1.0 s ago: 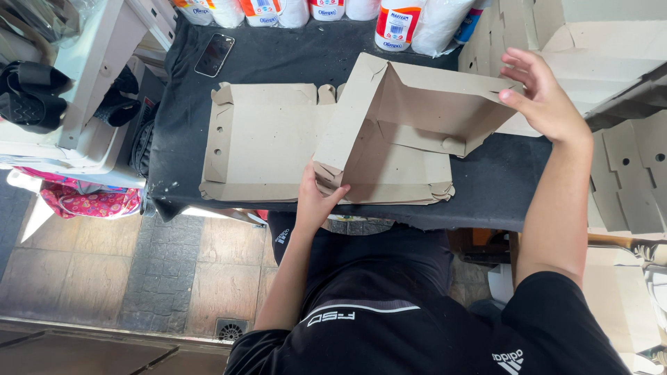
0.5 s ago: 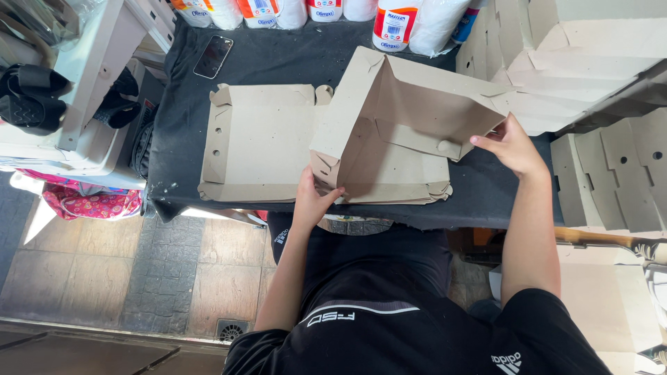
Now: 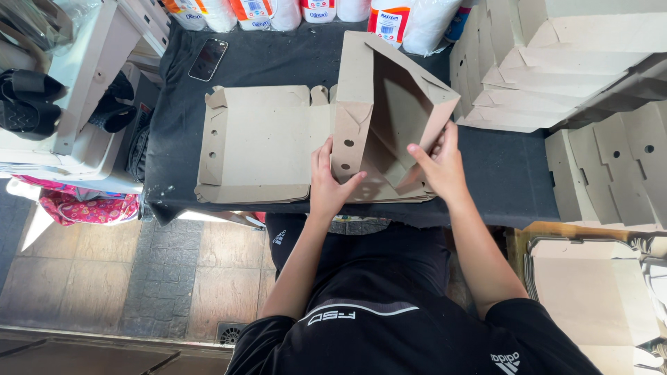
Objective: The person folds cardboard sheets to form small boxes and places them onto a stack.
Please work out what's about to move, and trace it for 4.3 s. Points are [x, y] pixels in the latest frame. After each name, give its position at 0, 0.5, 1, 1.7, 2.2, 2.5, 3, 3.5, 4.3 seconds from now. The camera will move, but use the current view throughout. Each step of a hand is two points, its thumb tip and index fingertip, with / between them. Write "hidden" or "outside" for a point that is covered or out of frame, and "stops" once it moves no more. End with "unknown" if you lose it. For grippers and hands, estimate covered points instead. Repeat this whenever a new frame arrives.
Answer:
folded brown cardboard box: [389, 112] [387, 106] [389, 105] [389, 106] [389, 106] [377, 106] [365, 109] [404, 111] [561, 58]
left hand: [365, 174]/[330, 136] [376, 169]/[351, 132] [367, 173]/[358, 139] [356, 172]/[356, 139] [382, 187]/[370, 144] [376, 173]/[347, 141] [333, 158]/[311, 143] [332, 144]/[333, 124] [457, 113]/[450, 44]
right hand: [410, 145]/[438, 117] [381, 158]/[422, 131] [385, 161]/[422, 136] [416, 153]/[440, 126] [404, 158]/[425, 127] [386, 175]/[399, 141] [419, 171]/[426, 161] [478, 168]/[532, 135] [618, 127]/[658, 114]

